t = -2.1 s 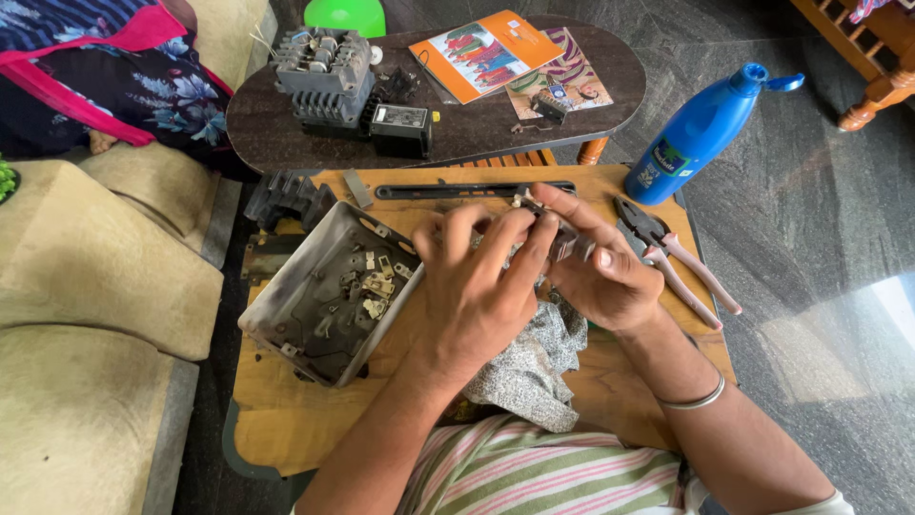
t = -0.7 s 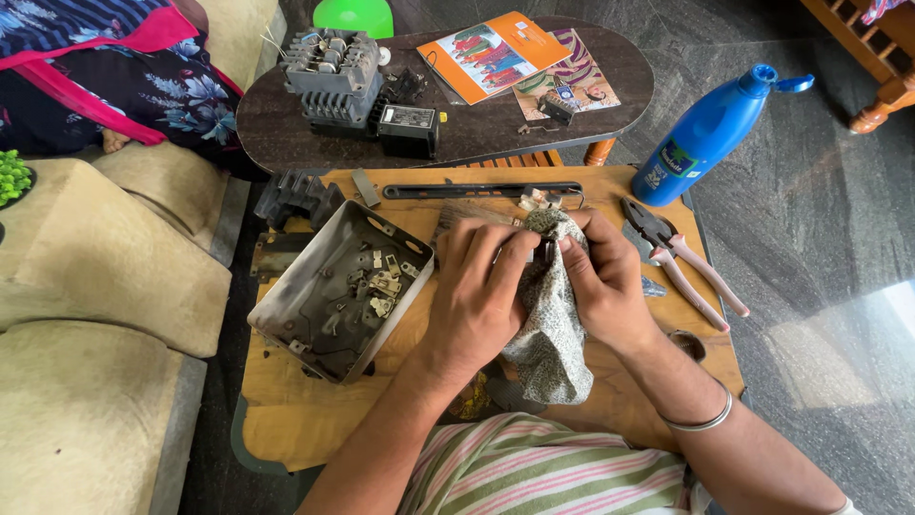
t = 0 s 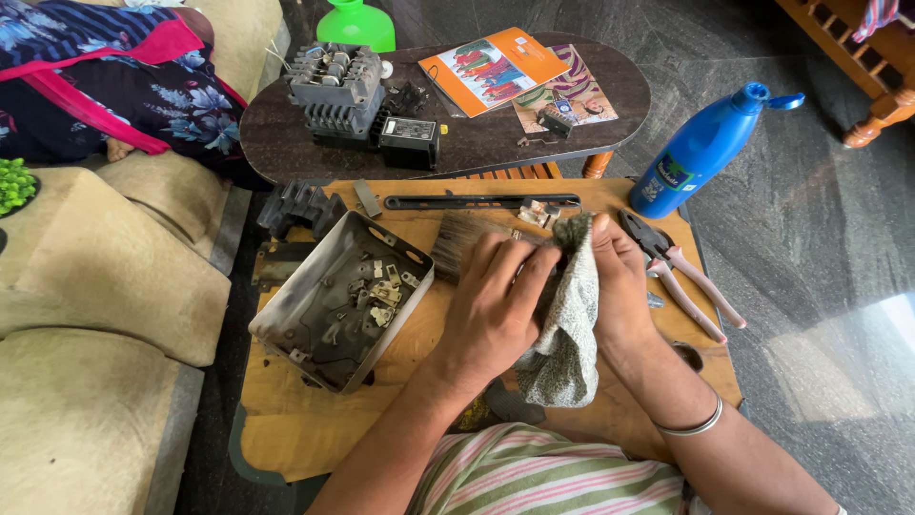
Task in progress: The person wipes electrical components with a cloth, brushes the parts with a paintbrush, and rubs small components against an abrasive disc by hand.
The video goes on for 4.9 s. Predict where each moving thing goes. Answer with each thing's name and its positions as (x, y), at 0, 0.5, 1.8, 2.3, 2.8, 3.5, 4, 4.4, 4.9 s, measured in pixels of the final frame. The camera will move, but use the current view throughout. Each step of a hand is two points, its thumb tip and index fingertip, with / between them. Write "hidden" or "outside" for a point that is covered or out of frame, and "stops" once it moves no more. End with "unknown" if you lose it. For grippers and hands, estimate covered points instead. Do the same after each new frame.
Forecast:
grey speckled cloth: (568, 318) (551, 313) (563, 290) (529, 345) (565, 328) (553, 334) stops
grey contact bar with metal clips: hidden hidden (494, 250) (444, 191) (388, 148) hidden hidden (407, 183) (407, 183)
left hand: (546, 280)/(552, 248) (525, 268)/(464, 217) (469, 245)/(483, 221) (418, 179)/(427, 169) (396, 122)/(399, 122) (418, 175)/(429, 174) (424, 193)/(421, 180) (357, 170)/(354, 160) (370, 166)/(354, 166)
right hand: (598, 229)/(573, 245) (553, 256)/(561, 242) (630, 213)/(626, 213) (574, 291)/(540, 278) (616, 223)/(601, 219) (589, 236)/(576, 232) stops

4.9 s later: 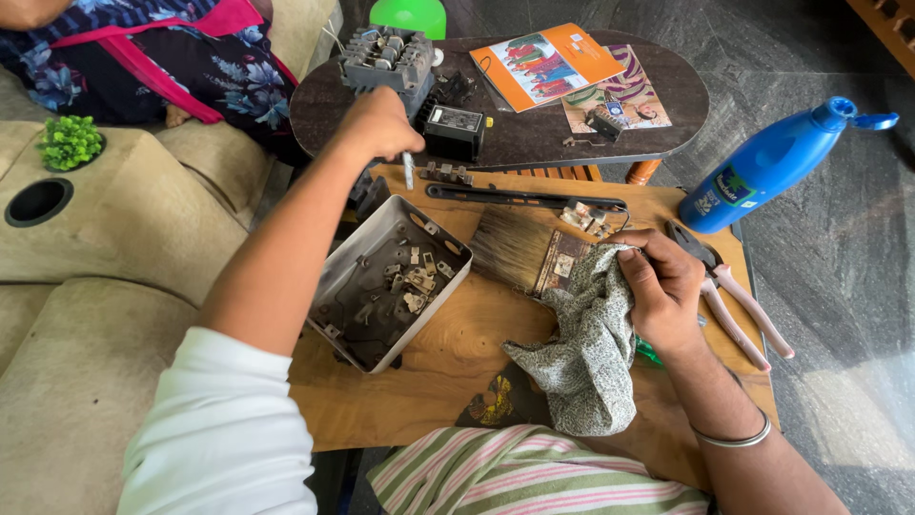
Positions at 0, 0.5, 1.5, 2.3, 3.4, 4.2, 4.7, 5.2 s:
grey speckled cloth: (586, 346) (584, 327) (604, 338) (596, 338) (582, 316) (585, 325) (580, 345) (586, 326)
grey contact bar with metal clips: (407, 169) (541, 183) hidden (594, 278) (583, 228) (586, 229) (594, 270) (624, 255)
left hand: (411, 152)/(395, 151) (496, 178)/(503, 152) (609, 321)/(601, 301) (597, 297)/(583, 295) (549, 249)/(553, 238) (532, 241)/(542, 232) (565, 275)/(584, 245) (578, 303)/(570, 318)
right hand: (628, 252)/(613, 246) (632, 236)/(619, 225) (608, 243)/(608, 226) (642, 232)/(618, 251) (640, 228)/(625, 219) (617, 233)/(617, 211) (585, 275)/(561, 268) (603, 265)/(626, 227)

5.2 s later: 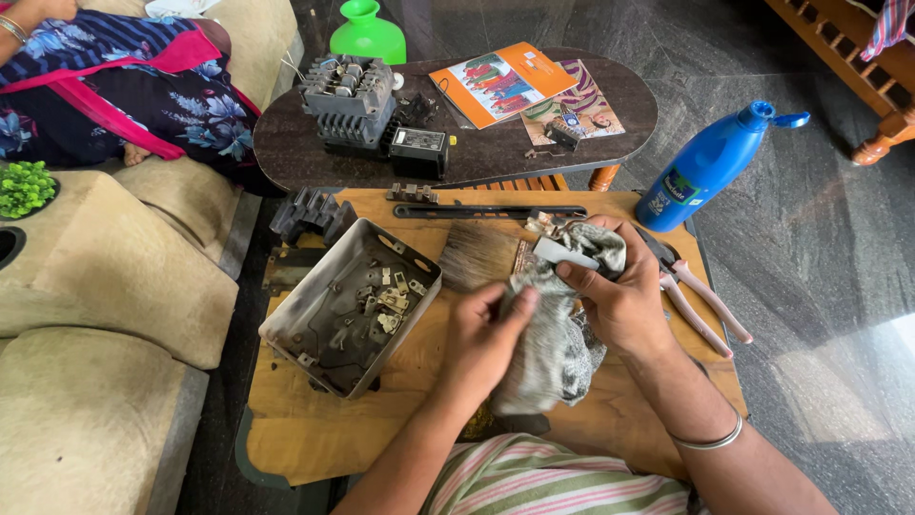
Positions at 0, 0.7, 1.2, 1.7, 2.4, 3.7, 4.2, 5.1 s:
grey speckled cloth: (555, 326) (521, 330) (515, 343) (511, 351) (493, 352) (467, 343) (452, 346) (429, 323)
grey contact bar with metal clips: (565, 255) hidden hidden hidden (542, 231) (392, 173) (342, 183) (336, 191)
left hand: (545, 305)/(541, 320) (474, 252)/(488, 256) (449, 256)/(476, 292) (459, 261)/(477, 298) (488, 316)/(469, 345) (477, 308)/(457, 317) (469, 309)/(453, 314) (434, 250)/(433, 270)
right hand: (564, 266)/(582, 228) (529, 305)/(525, 270) (500, 318)/(500, 280) (518, 326)/(506, 300) (568, 251)/(565, 248) (398, 162)/(393, 157) (344, 178)/(342, 173) (487, 396)/(471, 275)

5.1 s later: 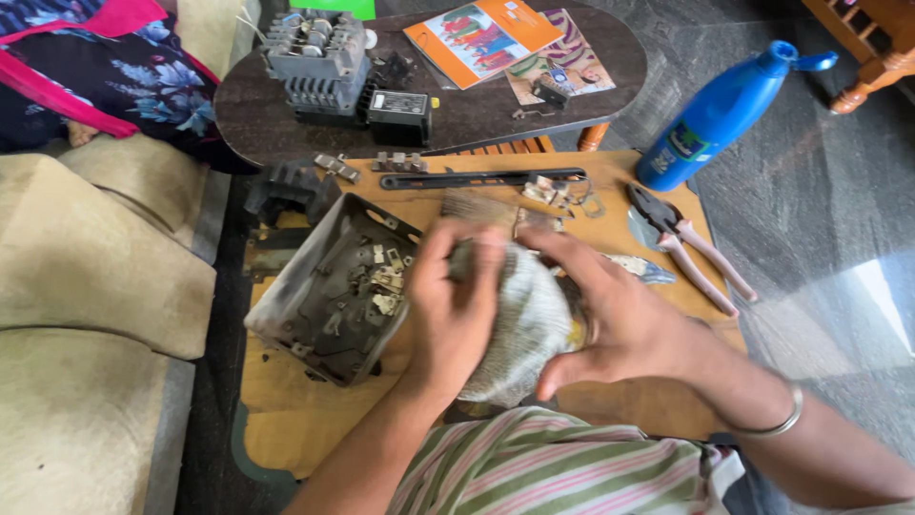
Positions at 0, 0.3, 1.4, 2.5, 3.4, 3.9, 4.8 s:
grey speckled cloth: (515, 326) (773, 235) (906, 280) (650, 293) stops
wide paintbrush with worn handle: (532, 229) (532, 229) (557, 235) (220, 353) (36, 469) outside (97, 439)
open metal box of small parts: (340, 288) (340, 288) (340, 288) (371, 288) (206, 351) (146, 343) (216, 323)
flat grey metal plate: (272, 253) (272, 253) (272, 253) (272, 253) (272, 253) (272, 249) (273, 151)
left hand: (491, 235)/(484, 256) (643, 394)/(612, 296) (627, 248)/(629, 238) (297, 284)/(258, 284) (118, 393)/(79, 396) (51, 390)/(37, 387) (135, 373)/(115, 365)
right hand: (553, 394)/(532, 262) (796, 224)/(877, 202) (876, 269)/outside (576, 234)/(575, 184) (550, 228)/(552, 173) (311, 288)/(306, 239) (316, 141)/(303, 121)

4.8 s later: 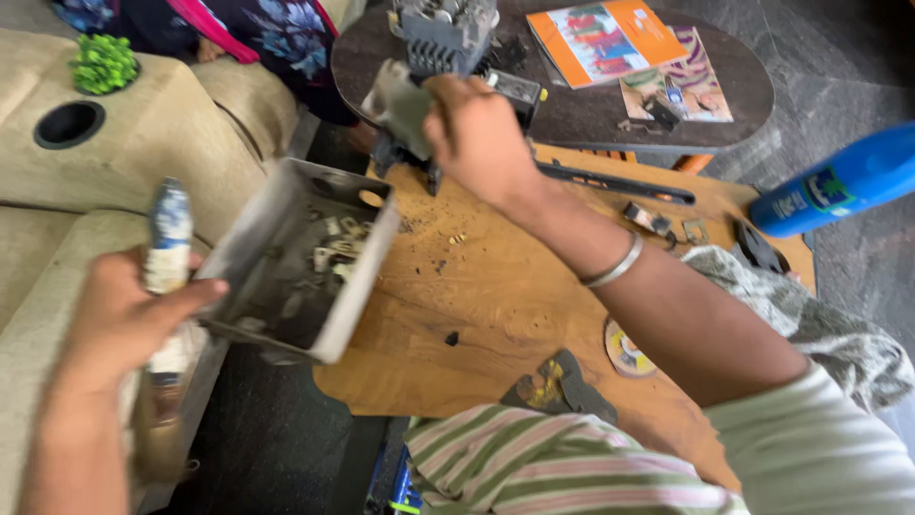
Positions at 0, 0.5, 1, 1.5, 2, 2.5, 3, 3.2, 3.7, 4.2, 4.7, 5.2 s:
wide paintbrush with worn handle: (166, 343) (280, 330) (291, 322) stops
open metal box of small parts: (297, 260) (386, 254) (392, 248) (386, 256) (385, 251) (385, 252) (384, 253) (385, 253) (397, 251) stops
flat grey metal plate: (402, 107) (415, 161) (376, 259) (374, 295) stops
left hand: (215, 290)/(199, 278) (315, 278)/(301, 265) (332, 264)/(323, 268) stops
right hand: (438, 107)/(430, 86) (460, 146)/(449, 136) (425, 251)/(403, 249) (430, 228)/(396, 226) (437, 232)/(423, 234) (436, 238)/(422, 233) (439, 231)/(429, 230) (439, 228)/(426, 230) (558, 230)/(555, 228) (485, 230)/(474, 224) (438, 239)/(416, 238) (432, 223)/(416, 211)

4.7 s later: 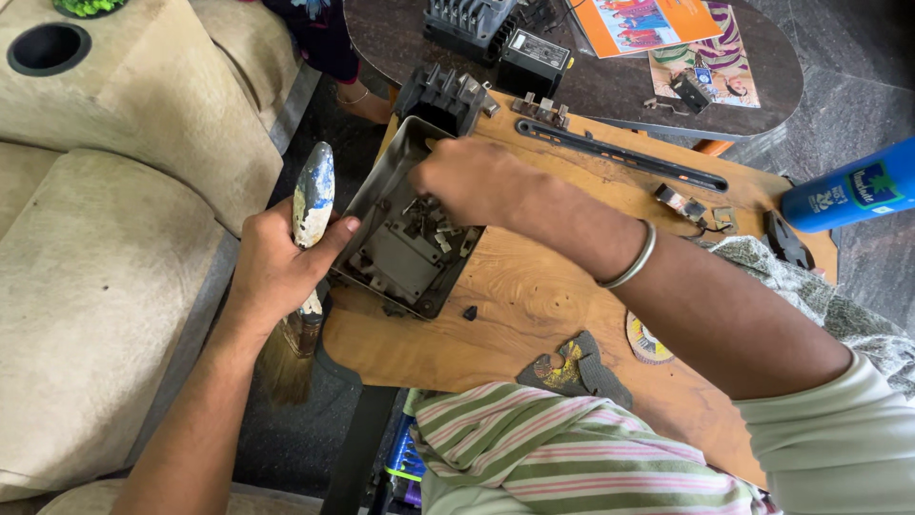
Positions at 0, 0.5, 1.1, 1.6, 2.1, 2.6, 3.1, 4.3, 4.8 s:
wide paintbrush with worn handle: (303, 286) (305, 285) (304, 285) (281, 295) (299, 299) (335, 264) (325, 264) (399, 249) (394, 237)
open metal box of small parts: (410, 220) (417, 219) (416, 217) (421, 224) (427, 220) (442, 218) (425, 219) (470, 245) (470, 245)
small metal contact strip: hidden (452, 181) (458, 173) (622, 244) stops
left hand: (350, 225)/(335, 223) (354, 226)/(338, 228) (355, 224)/(338, 227) (335, 230)/(316, 233) (355, 242)/(333, 240) (383, 250)/(363, 241) (367, 251)/(353, 235) (472, 182)/(428, 146) (467, 167)/(420, 131)
right hand: (459, 208)/(435, 206) (459, 190)/(443, 175) (470, 179)/(462, 168) (563, 176)/(562, 171) (639, 229)/(633, 215) (499, 238)/(487, 222) (483, 269)/(505, 233) (667, 292)/(687, 293) (645, 269)/(664, 263)

